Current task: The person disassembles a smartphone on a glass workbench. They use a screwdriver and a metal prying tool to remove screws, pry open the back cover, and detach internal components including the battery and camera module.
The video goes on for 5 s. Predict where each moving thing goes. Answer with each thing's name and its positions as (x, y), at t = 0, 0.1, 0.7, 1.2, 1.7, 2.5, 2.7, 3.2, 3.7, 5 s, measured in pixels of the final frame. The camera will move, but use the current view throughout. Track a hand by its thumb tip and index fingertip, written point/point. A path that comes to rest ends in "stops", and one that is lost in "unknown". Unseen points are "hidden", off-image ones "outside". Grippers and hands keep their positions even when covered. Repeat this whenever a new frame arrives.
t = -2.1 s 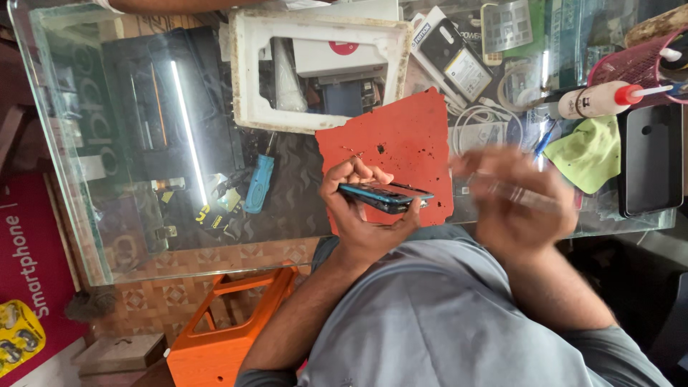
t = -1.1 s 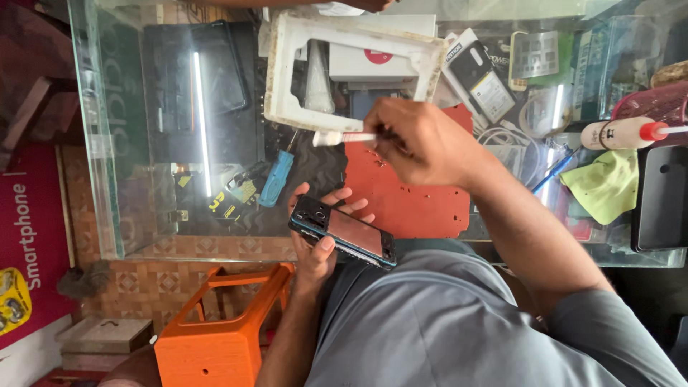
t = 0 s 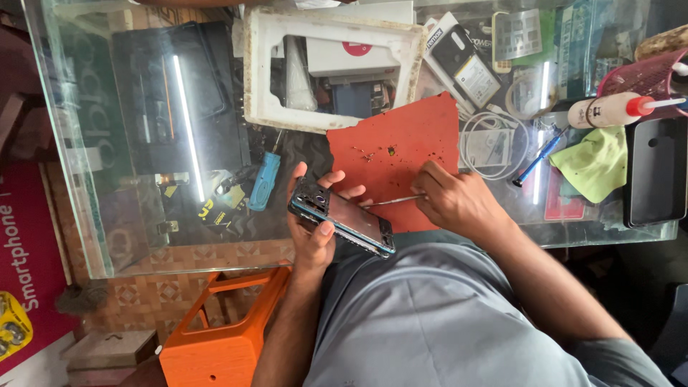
smartphone body with battery: (339, 227) (337, 228) (354, 219) (364, 194) (373, 195) (396, 194) (396, 196) (394, 194) (397, 196) (400, 193)
phone back frame with pink panel: (343, 215) (340, 216) (357, 203) (384, 167) (462, 124) (492, 122) stops
metal prying tool: (394, 201) (377, 189) (419, 199) (417, 205) (533, 133) outside outside outside hidden hidden
blue precision screwdriver: (539, 158) (539, 158) (539, 158) (539, 158) (539, 158) (539, 158) (539, 158) (539, 158) (569, 157) (586, 167)
left hand: (331, 226)/(303, 165) (325, 226)/(301, 165) (352, 217)/(310, 156) (357, 198)/(329, 143) (371, 196)/(355, 147) (400, 186)/(395, 149) (402, 184)/(399, 155) (399, 182)/(398, 155) (404, 193)/(398, 152) (407, 197)/(401, 157)
right hand: (417, 191)/(419, 187) (403, 182)/(405, 177) (417, 214)/(420, 185) (430, 203)/(422, 185) (496, 158)/(485, 166) outside outside (582, 157)/(589, 156) (567, 173)/(562, 171) (420, 191)/(419, 181)

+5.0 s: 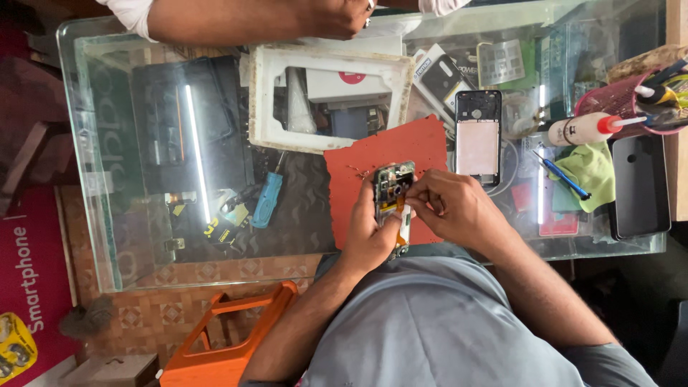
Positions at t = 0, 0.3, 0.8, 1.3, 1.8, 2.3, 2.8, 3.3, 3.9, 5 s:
smartphone body with battery: (393, 204) (399, 205) (406, 162) (402, 149) (393, 151) (401, 155) (403, 158) (398, 153) (400, 154) (406, 172)
small black speaker module: hidden hidden hidden (408, 201) (398, 200) (397, 206) (398, 208) (399, 202) (482, 155) hidden
small green circuit board: hidden hidden hidden hidden hidden hidden hidden hidden (406, 203) (415, 227)
left hand: (400, 208)/(394, 171) (402, 193)/(396, 163) (404, 170)/(398, 149) (391, 181)/(396, 158) (378, 177)/(387, 158) (387, 181)/(393, 161) (388, 183)/(396, 164) (384, 180)/(392, 162) (383, 181)/(392, 160) (394, 207)/(396, 179)
right hand: (412, 203)/(411, 192) (428, 193)/(433, 185) (424, 181)/(422, 159) (434, 197)/(429, 147) (414, 205)/(414, 179) (415, 209)/(414, 200) (418, 210)/(419, 200) (415, 215)/(408, 201) (491, 163)/(494, 161) (444, 182)/(448, 162)

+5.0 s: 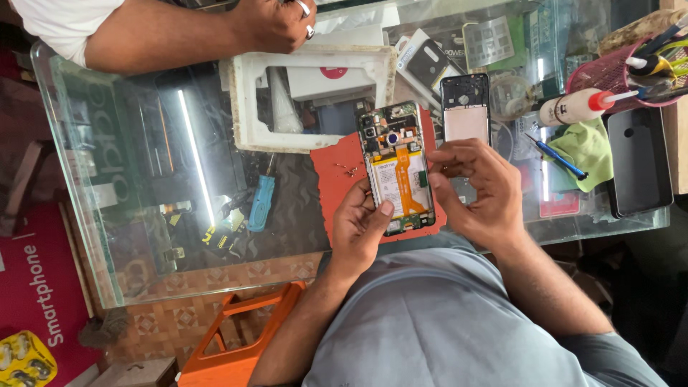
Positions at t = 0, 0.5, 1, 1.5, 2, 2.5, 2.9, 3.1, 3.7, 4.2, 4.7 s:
smartphone body with battery: (397, 168) (380, 165) (377, 169) (366, 181) (361, 177) stops
small green circuit board: (410, 224) (403, 216) (411, 211) (408, 210) (407, 201) (405, 202) (405, 203) (403, 204) (403, 203) (402, 199) (406, 193)
left hand: (387, 205)/(387, 176) (381, 204)/(371, 171) (389, 205)/(370, 172) (393, 210)/(369, 173) (386, 199)/(359, 164) (388, 202)/(358, 166) (387, 202)/(358, 167) (384, 203)/(352, 168) (385, 203)/(353, 168) (383, 197)/(343, 159) (386, 200)/(345, 167)
right hand: (434, 176)/(436, 156) (428, 210)/(432, 201) (435, 196)/(440, 188) (421, 199)/(425, 189) (435, 208)/(432, 177) (421, 194)/(424, 179) (411, 203)/(419, 182) (411, 204)/(417, 187) (415, 201)/(417, 180) (404, 206)/(418, 180) (407, 204)/(418, 166)

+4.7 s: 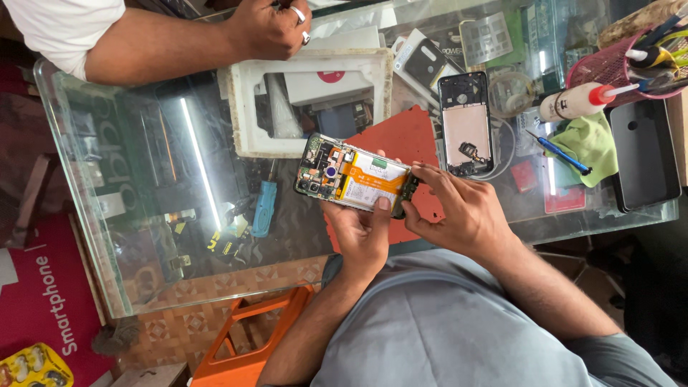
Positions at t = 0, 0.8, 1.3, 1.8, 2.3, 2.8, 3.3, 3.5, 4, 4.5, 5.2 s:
smartphone body with battery: (356, 176) (351, 179) (363, 194) (372, 207) (371, 209) (369, 164) (398, 150) (393, 151) stops
small green circuit board: (406, 193) (433, 179) (443, 172) (452, 175) (446, 164) (472, 153) (463, 165) (451, 171) (435, 175) (432, 179) (436, 204)
left hand: (386, 201)/(344, 170) (384, 201)/(334, 167) (389, 203)/(370, 172) (393, 207)/(384, 187) (390, 210)/(379, 183) (373, 168)/(370, 146) (396, 157)/(376, 133) (389, 158)/(368, 136) (422, 192)/(425, 180) (413, 190)/(421, 185) (381, 141)/(366, 133)
right hand: (408, 205)/(418, 166) (433, 190)/(436, 158) (440, 176)/(447, 157) (449, 178)/(458, 163) (444, 170)/(458, 150) (472, 158)/(484, 141) (474, 160)/(470, 149) (470, 162)/(462, 155) (452, 174)/(445, 173) (452, 177)/(448, 178) (434, 177)/(437, 170)

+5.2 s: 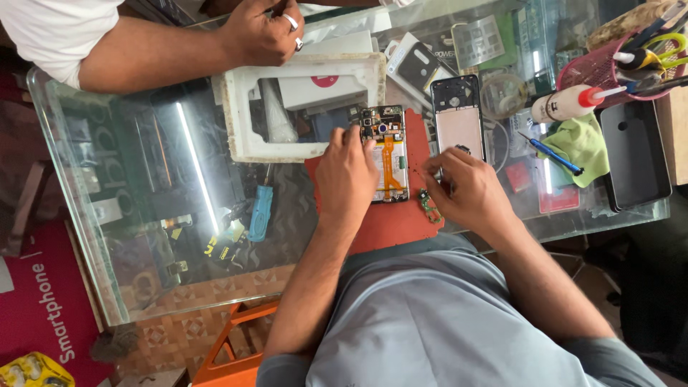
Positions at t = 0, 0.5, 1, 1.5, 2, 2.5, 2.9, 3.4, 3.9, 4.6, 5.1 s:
blue precision screwdriver: (553, 155) (553, 155) (553, 155) (553, 155) (553, 155) (553, 155) (553, 155) (545, 136) (434, 194) (411, 184) (407, 189)
left hand: (374, 141)/(359, 134) (396, 201)/(379, 187) (395, 202)/(380, 188) (394, 199)/(380, 188) (395, 190)/(386, 186) (384, 185)/(379, 184) (387, 204)/(382, 197) (383, 202)/(376, 197) stops
right hand: (426, 176)/(429, 169) (397, 138)/(400, 135) (400, 135)/(399, 130) (399, 132)/(397, 131) (398, 170)/(397, 148) (405, 199)/(404, 195) (502, 154)/(509, 146) (537, 149)/(548, 143) (438, 200)/(455, 176) (413, 191)/(435, 177) (407, 196)/(428, 185)

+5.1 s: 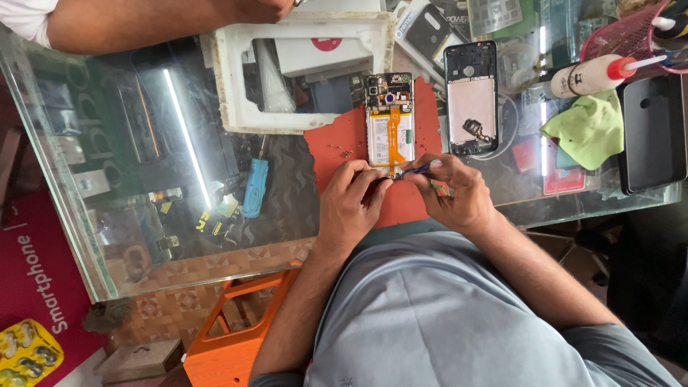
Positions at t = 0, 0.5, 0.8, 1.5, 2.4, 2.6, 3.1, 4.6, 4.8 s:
blue precision screwdriver: (417, 170) (404, 183) (407, 182) (400, 181) (399, 173) (399, 173) (386, 184) (386, 182) (395, 172)
left hand: (390, 182)/(379, 172) (385, 182)/(378, 175) (388, 181)/(379, 175) (390, 182)/(382, 176) (372, 183)/(372, 175) (373, 184)/(374, 175) (372, 184)/(373, 174) (374, 185)/(376, 175) (378, 186)/(379, 175)
right hand: (411, 177)/(434, 166) (402, 186)/(413, 181) (407, 181)/(422, 174) (405, 180)/(426, 171) (401, 177)/(425, 163) (402, 179)/(425, 166) (394, 182)/(405, 179) (394, 184)/(416, 162) (408, 178)/(437, 146)

